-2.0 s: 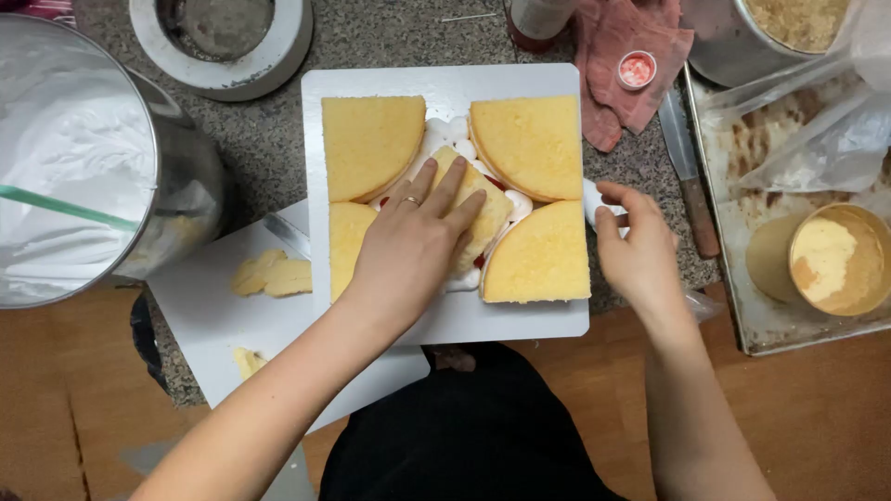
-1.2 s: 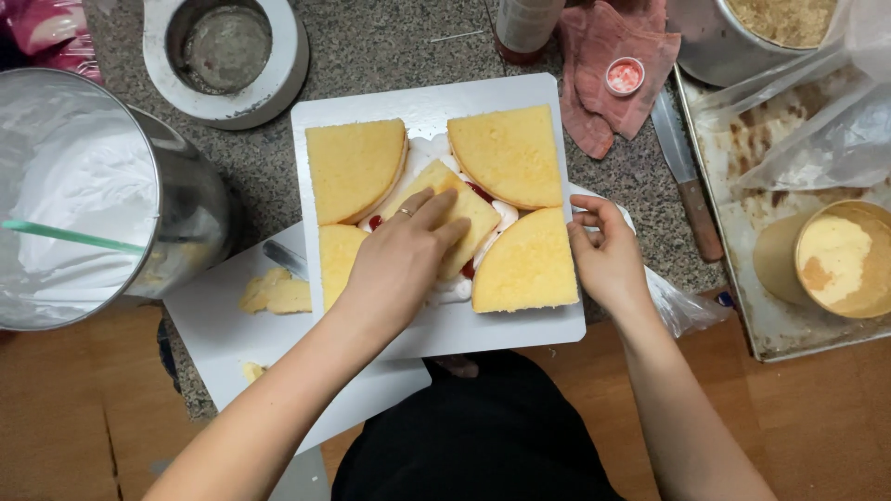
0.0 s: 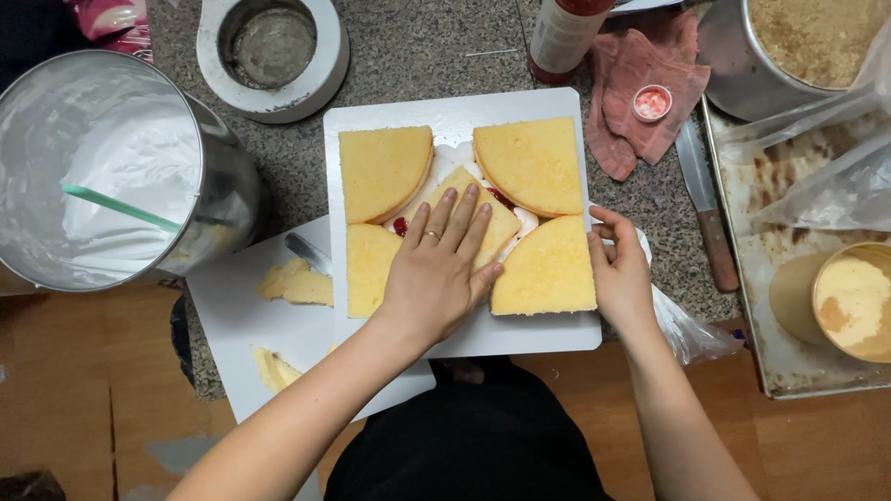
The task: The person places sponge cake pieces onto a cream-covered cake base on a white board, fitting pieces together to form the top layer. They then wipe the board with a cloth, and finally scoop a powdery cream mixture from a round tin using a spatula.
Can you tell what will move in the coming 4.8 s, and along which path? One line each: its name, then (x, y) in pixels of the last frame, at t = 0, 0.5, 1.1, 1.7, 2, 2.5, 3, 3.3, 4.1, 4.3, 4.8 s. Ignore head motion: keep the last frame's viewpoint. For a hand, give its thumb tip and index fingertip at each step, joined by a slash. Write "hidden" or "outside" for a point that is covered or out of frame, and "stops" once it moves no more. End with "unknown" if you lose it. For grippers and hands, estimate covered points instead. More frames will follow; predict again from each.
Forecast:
thin sponge cake scrap: (280, 369) (280, 369) (280, 369) (280, 369) (236, 378) (366, 352) (456, 281) (418, 255) (434, 260) stops
left hand: (503, 265)/(484, 207) (469, 267)/(477, 215) (201, 360)/(184, 325) (273, 371)/(250, 358) (242, 398)/(236, 367) (315, 403)/(314, 346) (347, 322)/(366, 301) (373, 264)/(396, 249) (385, 257)/(421, 241) (389, 260)/(419, 252) (390, 256)/(417, 244)
right hand: (593, 238)/(593, 212) (612, 228)/(611, 210) (466, 275)/(455, 256) (295, 404)/(291, 395) (248, 407)/(252, 386) (372, 380)/(375, 358) (437, 275)/(446, 263) (433, 264)/(436, 259) (459, 250)/(443, 240) (443, 245)/(432, 235) (439, 242)/(440, 234)

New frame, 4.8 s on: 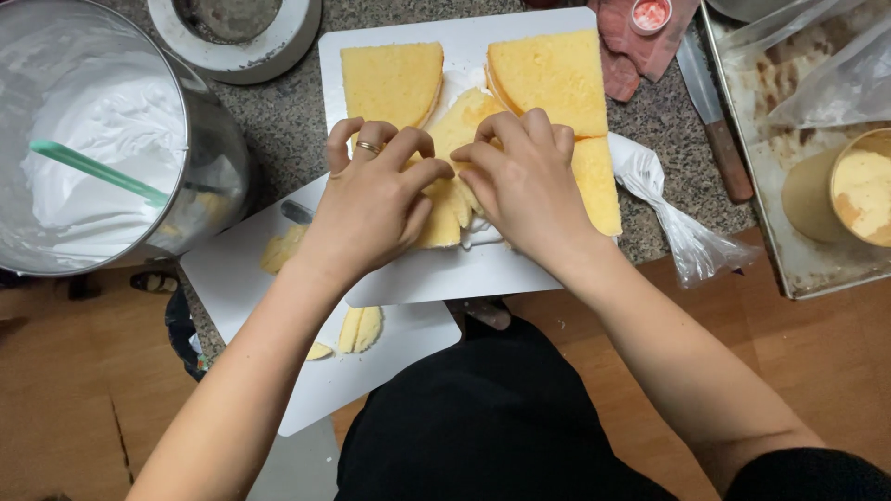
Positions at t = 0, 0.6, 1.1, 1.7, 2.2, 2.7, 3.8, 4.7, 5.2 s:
thin sponge cake scrap: (457, 198) (455, 200) (457, 200) (453, 180) stops
curved sponge cake strip: (319, 351) (319, 351) (319, 351) (319, 351) (287, 323) (249, 328) (441, 183) (448, 108) (457, 99)
left hand: (414, 190)/(440, 175) (403, 188)/(424, 178) (421, 175)/(432, 177) (205, 321)/(214, 291) (318, 330)/(294, 333) (270, 343)/(249, 321) (453, 207)/(424, 192) (426, 135)/(419, 119) (436, 129)/(436, 113)
right hand: (461, 172)/(461, 164) (473, 220)/(472, 206) (480, 212)/(477, 208) (317, 371)/(309, 368) (295, 371)/(296, 364) (315, 346)/(295, 325) (481, 202)/(468, 185) (481, 98)/(464, 89) (484, 89)/(473, 76)

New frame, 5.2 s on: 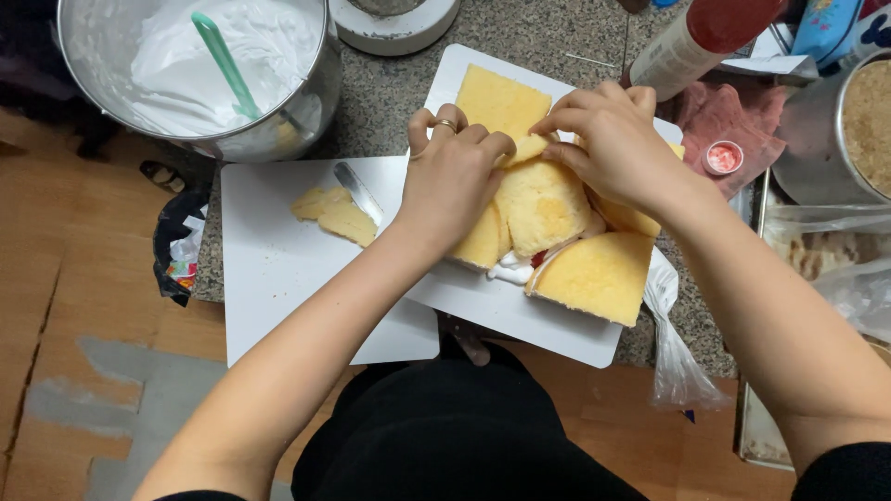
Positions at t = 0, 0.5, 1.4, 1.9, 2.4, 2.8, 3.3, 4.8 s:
narrow sponge cake strip: (331, 293) (331, 293) (331, 293) (344, 283) (308, 291) (320, 288) stops
broad sponge cake scrap: (348, 221) (348, 221) (348, 221) (348, 221) (348, 221) (346, 223) (351, 234) (473, 236)
crust-edged sponge cake strip: hidden hidden hidden hidden hidden hidden (355, 242) (329, 248)
left hand: (495, 165)/(502, 153) (494, 152)/(493, 149) (366, 183)/(376, 158) (344, 294)/(335, 275) (310, 305)/(311, 289) (323, 241)/(327, 225) (341, 240)/(337, 226) (436, 310)/(450, 267)
right hand: (548, 152)/(543, 137) (546, 143)/(548, 135) (583, 131)/(552, 129) (354, 298)/(324, 307) (337, 322)/(315, 327) (325, 332)/(316, 332) (332, 336)/(322, 335) (465, 270)/(472, 254)

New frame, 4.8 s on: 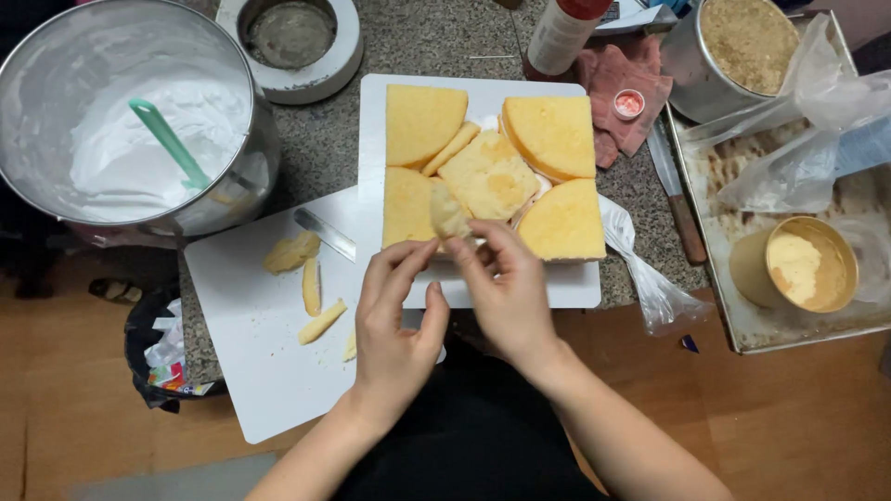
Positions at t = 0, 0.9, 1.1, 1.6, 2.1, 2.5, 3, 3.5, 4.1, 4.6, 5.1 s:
square sponge cake on white board: (484, 181) (484, 181) (495, 175) (492, 173) (493, 170) (490, 178) (490, 178) (490, 178) (490, 178) (490, 178) (506, 174)
broad sponge cake scrap: (448, 213) (523, 137) (524, 135) (523, 147) (532, 152) (541, 157) stops
browned sponge cake scrap: (291, 252) (291, 252) (291, 252) (291, 252) (291, 252) (291, 252) (291, 252) (318, 233) (329, 259) (445, 229) (557, 160)
left hand: (435, 281)/(437, 235) (513, 210)/(512, 183) (512, 211)/(509, 183) (515, 203)/(511, 168) (476, 196)/(480, 157) (297, 306)/(297, 289) (329, 318)/(313, 304) (309, 250)/(304, 239) (329, 280)/(318, 277) (438, 271)/(440, 252) (579, 306)/(576, 249)
right hand: (450, 242)/(452, 228) (537, 155)/(538, 142) (539, 151)/(543, 143) (524, 149)/(519, 135) (544, 161)/(541, 145) (427, 243)/(416, 231) (351, 339)/(347, 336) (366, 322)/(363, 317) (363, 297)/(363, 270) (453, 248)/(453, 226) (578, 158)/(566, 138)

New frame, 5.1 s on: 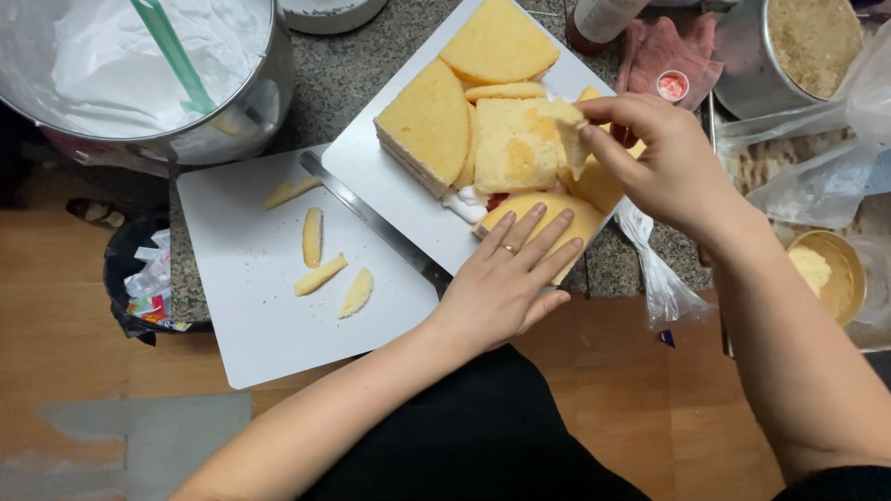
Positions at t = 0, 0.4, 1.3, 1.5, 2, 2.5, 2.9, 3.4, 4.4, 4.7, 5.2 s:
square sponge cake on white board: (512, 147) (510, 146) (506, 147) (508, 145) (508, 146) (507, 148) (501, 151) (489, 149) (510, 145) (516, 150) (516, 150)
browned sponge cake scrap: (568, 135) (534, 178) (511, 194) (517, 190) (528, 191) (577, 157) stops
left hand: (569, 295)/(575, 235) (566, 304)/(573, 241) (563, 295)/(567, 233) (538, 259)/(530, 200) (529, 259)/(527, 203) (437, 161)/(441, 114) (422, 148)/(426, 116) (457, 104)/(455, 80) (469, 68)/(470, 46) (415, 99)/(423, 58) (291, 289)/(289, 268)
right hand: (592, 135)/(582, 112) (560, 171)/(547, 157) (540, 190)/(556, 183) (547, 186)/(553, 189) (572, 193)/(562, 191) (568, 233)/(580, 193) (569, 207)/(591, 169) (552, 174)/(574, 122) (569, 98)/(573, 65) (605, 102)/(605, 74) (434, 278)/(411, 277)

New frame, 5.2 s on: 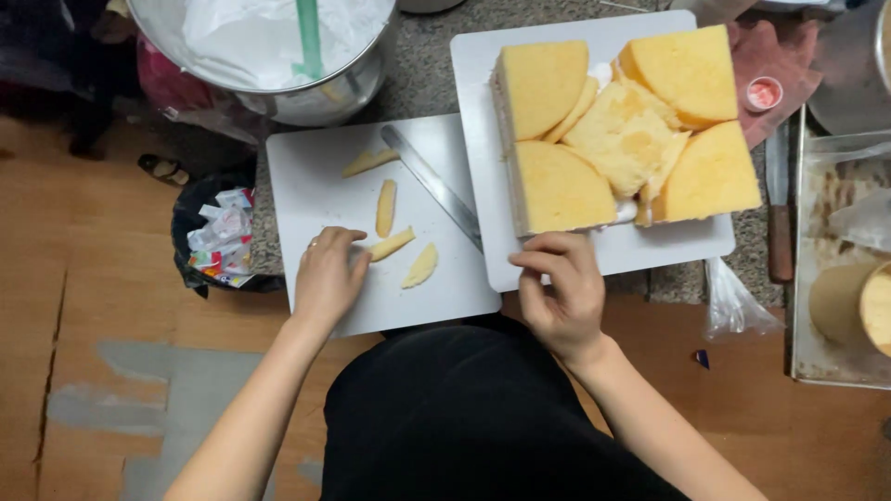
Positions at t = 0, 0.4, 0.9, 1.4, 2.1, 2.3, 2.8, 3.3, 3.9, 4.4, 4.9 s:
square sponge cake on white board: (615, 145) (615, 145) (615, 145) (623, 128) (646, 143) (643, 140) (647, 139) (653, 142) (649, 139) (654, 136) (656, 136)
small pale sponge cake wedge: (419, 266) (421, 259) (476, 267) (711, 206) (657, 208) (661, 206) (652, 199) (670, 202) (664, 199) (668, 198) (682, 201)
left hand: (365, 260)/(364, 239) (389, 258)/(385, 238) (422, 253)/(415, 222) (497, 245)/(500, 242) (502, 248)/(515, 238) (500, 250)/(513, 235) (501, 251)/(506, 232) (504, 249)/(508, 231) (503, 253)/(508, 236) (502, 253)/(507, 236) (404, 236)/(402, 212)
right hand: (528, 260)/(509, 257) (415, 268)/(444, 255) (473, 272)/(486, 262) (714, 216)/(712, 212) (662, 220)/(674, 220) (662, 217)/(670, 220) (659, 204)/(658, 215) (651, 218)/(668, 202) (650, 216)/(658, 200) (651, 228)/(642, 208) (773, 205)/(763, 182)

